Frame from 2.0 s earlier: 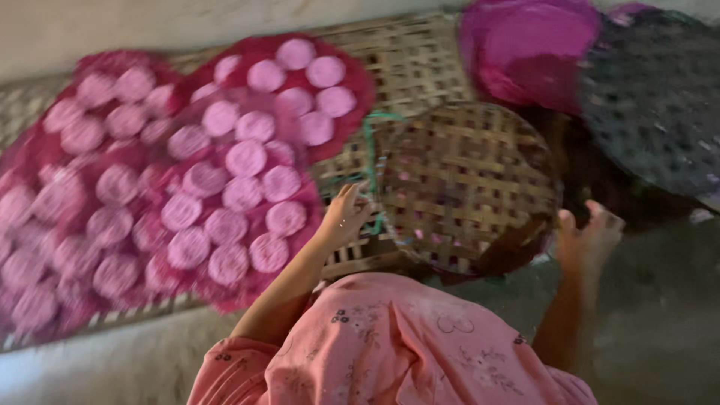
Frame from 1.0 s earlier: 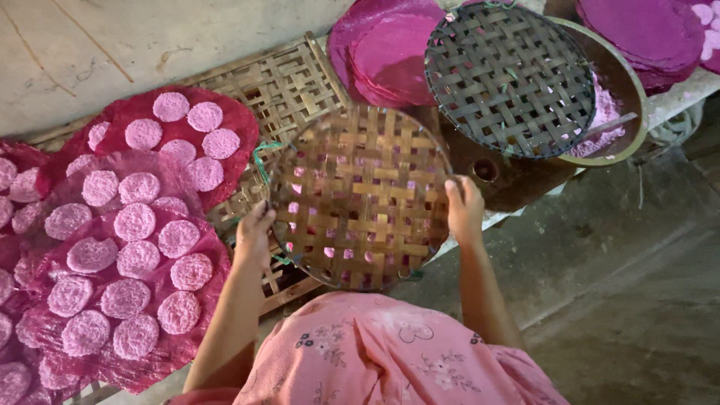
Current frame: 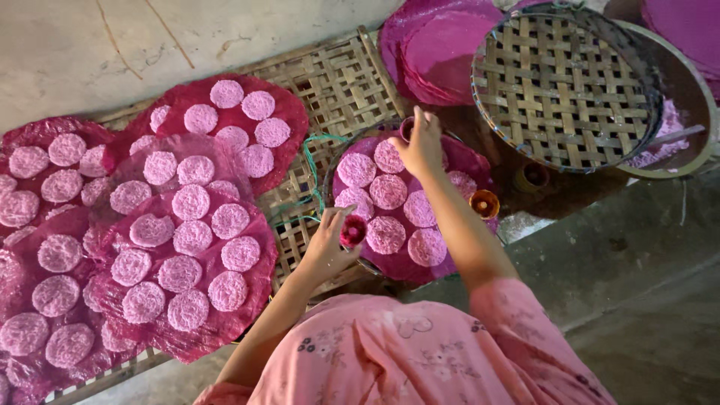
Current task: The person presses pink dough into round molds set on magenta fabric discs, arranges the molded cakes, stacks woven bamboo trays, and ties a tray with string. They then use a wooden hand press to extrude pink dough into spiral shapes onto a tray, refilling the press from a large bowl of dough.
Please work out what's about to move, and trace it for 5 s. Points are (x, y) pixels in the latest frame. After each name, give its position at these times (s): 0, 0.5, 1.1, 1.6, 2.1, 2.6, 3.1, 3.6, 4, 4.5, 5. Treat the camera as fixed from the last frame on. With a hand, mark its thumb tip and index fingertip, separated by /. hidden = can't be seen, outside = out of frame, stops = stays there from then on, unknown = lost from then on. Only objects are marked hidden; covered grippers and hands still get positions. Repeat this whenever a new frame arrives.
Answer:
dark-rimmed woven bamboo tray: (407, 202) (407, 202) (407, 202) (407, 202) (407, 202) (407, 202) (407, 202) (407, 202) (410, 199) (401, 162) (559, 102)
magenta fabric disc with pink cakes: (412, 205) (412, 205) (412, 205) (412, 205) (414, 203) (425, 194) (319, 184) (224, 230) stops
pink plastic cup: (352, 232) (315, 221) hidden hidden hidden hidden hidden hidden hidden hidden hidden
maroon plastic cup: (408, 129) (484, 203) hidden hidden hidden hidden hidden hidden hidden hidden hidden
orange plastic cup: (484, 204) (471, 216) (455, 232) hidden hidden hidden hidden hidden hidden hidden hidden
left hand: (360, 245)/(352, 208) (330, 233)/(301, 194) (423, 267)/(411, 202) (353, 223)/(338, 193) (329, 186)/(321, 169) (348, 174)/(346, 169) (217, 181)/(223, 167) (249, 228)/(252, 217) (345, 228)/(329, 208) (304, 214)/(298, 188) (370, 258)/(363, 220)
right hand: (392, 135)/(415, 102) (466, 210)/(491, 185) (440, 242)/(456, 212) (510, 169)/(567, 159) (481, 216)/(495, 209) (496, 197)/(498, 199) (391, 166)/(395, 169) (478, 195)/(489, 190) (486, 218)/(495, 213) (513, 190)/(510, 189) (605, 180)/(608, 174)

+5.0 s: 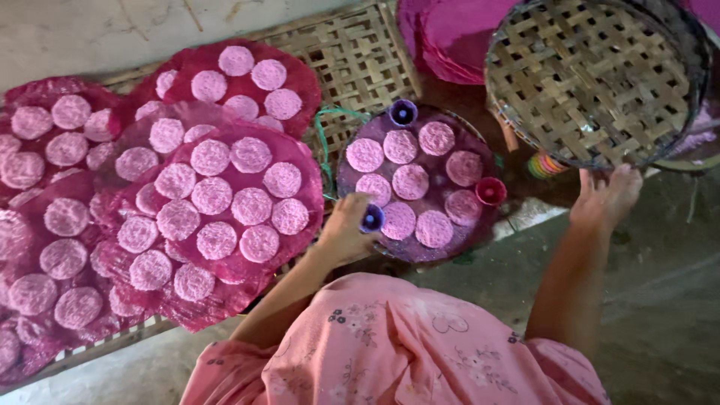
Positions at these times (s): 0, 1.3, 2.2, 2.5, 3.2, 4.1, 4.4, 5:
purple fabric disc with pink cakes: (416, 186) (416, 186) (416, 186) (416, 186) (416, 186) (415, 185) (421, 184) (431, 186)
blue plastic cup: (370, 218) (344, 219) (443, 218) (453, 220) (543, 216) (569, 187) stops
dark purple plastic cup: (403, 113) (490, 178) (515, 211) (497, 210) (545, 218) (569, 188) stops
left hand: (377, 235)/(372, 197) (353, 236)/(336, 194) (439, 241)/(441, 194) (447, 242)/(451, 195) (448, 232)/(444, 187) (331, 177)/(329, 175) (342, 180)/(334, 172) (362, 158)/(354, 154)
right hand: (628, 167)/(631, 161) (470, 182)/(500, 164) (496, 207)/(525, 197) (487, 218)/(501, 188) (522, 217)/(544, 200) (480, 196)/(488, 192) (500, 196)/(508, 180) (497, 177)/(500, 177)

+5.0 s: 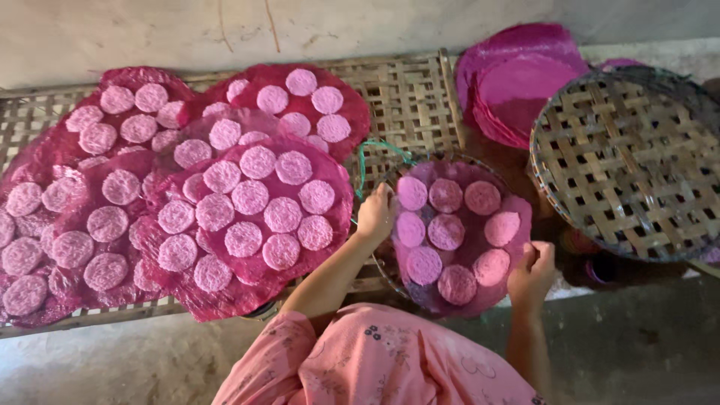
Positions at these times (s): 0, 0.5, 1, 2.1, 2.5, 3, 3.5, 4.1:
dark-rimmed woven bamboo tray: (630, 164) (630, 164) (630, 164) (616, 165) (640, 147) (658, 140) stops
bamboo tray with green strings: (448, 231) (448, 231) (448, 231) (448, 231) (448, 231) (448, 231) (442, 226) (577, 244)
dark woven bamboo tray: outside outside outside (703, 144) (642, 166) hidden hidden hidden
purple fabric disc with pink cakes: (459, 236) (334, 130) (302, 142) stops
left hand: (396, 194)/(390, 189) (236, 126)/(233, 107) (268, 216)/(268, 205) (509, 144)/(527, 148) (557, 133)/(532, 135) (359, 239)/(347, 225) (377, 256)/(362, 248) (391, 246)/(392, 228)
right hand: (528, 242)/(531, 243) (434, 141)/(438, 136) (562, 252)/(560, 245) outside outside/(715, 176) (678, 261)/(666, 251) (509, 245)/(510, 232) (675, 380)/(691, 354)

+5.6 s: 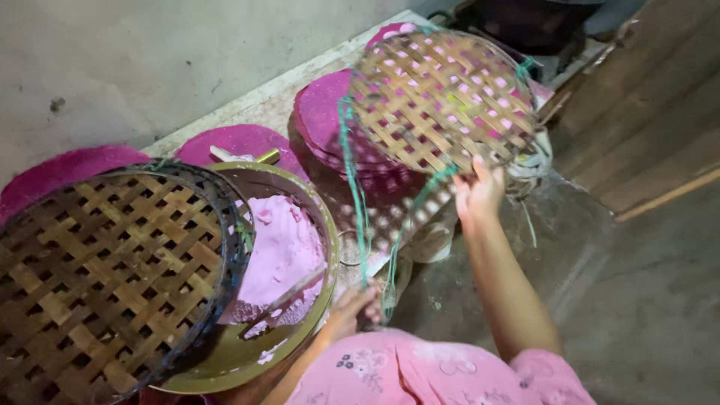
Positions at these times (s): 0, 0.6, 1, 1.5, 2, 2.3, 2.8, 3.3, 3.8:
bamboo tray with green strings: (442, 104) (373, 131) (373, 131) (389, 139) (374, 150) (349, 139) (349, 130) stops
magenta fabric disc with dough rounds: (475, 98) (475, 98) (467, 118) (477, 108) (480, 101) (480, 101) (476, 105) (468, 116) (470, 114)
left hand: (370, 291)/(374, 293) (345, 282)/(341, 284) (443, 162)/(435, 155) (390, 106)/(379, 97) (297, 148)/(277, 156) (286, 166)/(266, 185) (348, 144)/(333, 143) (420, 138)/(409, 132) (422, 133)/(415, 133)
right hand: (476, 160)/(482, 154) (429, 170)/(418, 179) (505, 97)/(501, 95) (504, 128)/(498, 131) (434, 160)/(425, 156) (400, 127)/(394, 117) (473, 108)/(473, 98) (496, 90)/(495, 87) (493, 89)/(497, 87)

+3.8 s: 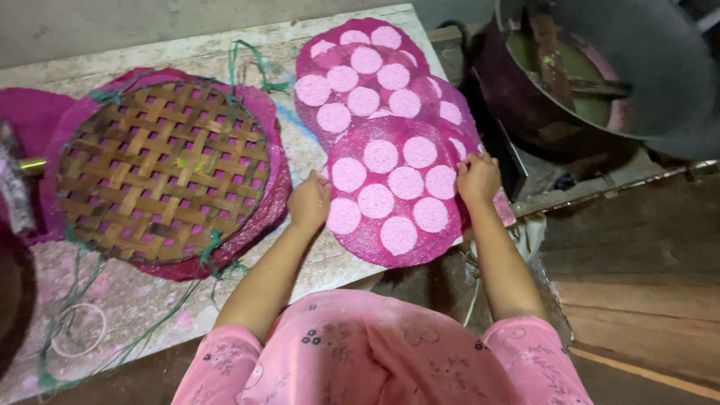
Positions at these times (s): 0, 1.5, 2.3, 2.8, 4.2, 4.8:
magenta fabric disc with dough rounds: (394, 191) (191, 148) (188, 156) stops
stack of multicolored plastic cups: hidden hidden outside outside (45, 343) (104, 297)
left hand: (329, 186)/(321, 181) outside outside outside (155, 329)/(111, 288) (172, 298)/(126, 275)
right hand: (459, 165)/(465, 164) (273, 136)/(273, 123) (3, 244)/(20, 238) outside (109, 344)/(63, 303) (185, 243)/(162, 205)

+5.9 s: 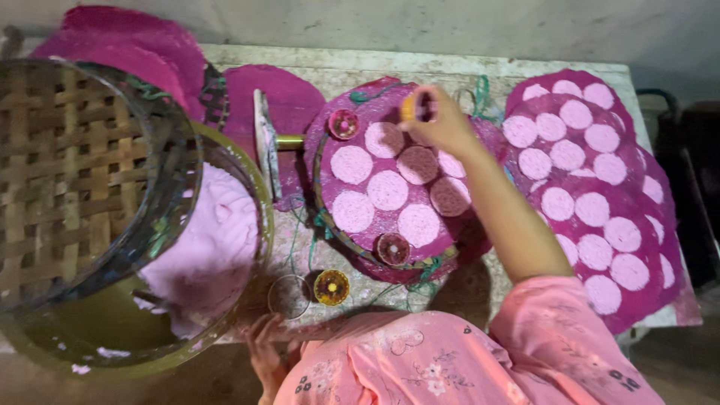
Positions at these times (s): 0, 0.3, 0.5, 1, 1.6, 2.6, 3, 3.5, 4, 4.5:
dark-rimmed woven bamboo tray: (56, 180) (56, 180) (56, 180) (56, 180) (14, 185) (424, 149) (399, 170) (387, 177) (368, 174) (368, 174)
magenta fabric disc with dough rounds: (596, 247) (596, 247) (596, 247) (596, 247) (596, 247) (596, 247) (596, 247) (596, 247) (571, 257) (561, 254)
maroon plastic cup: (393, 249) (393, 249) (393, 249) (393, 249) (369, 244) (330, 286) stops
orange plastic cup: (417, 108) (481, 125) (469, 121) (483, 139) (477, 179) hidden hidden hidden hidden hidden
left hand: (303, 328)/(270, 311) (277, 313)/(265, 298) (247, 310)/(233, 295) outside outside (306, 166)/(298, 147) (307, 182)/(301, 175) (353, 181)/(344, 154) (515, 203)/(509, 188) (507, 198)/(498, 196)
right hand: (400, 128)/(416, 95) (470, 142)/(481, 108) (466, 139)/(475, 102) (478, 158)/(488, 123) (380, 266)/(362, 221) (533, 187)/(557, 161) (493, 199)/(502, 179) (520, 217)/(539, 198) (645, 293)/(651, 295) (627, 302)/(631, 310)

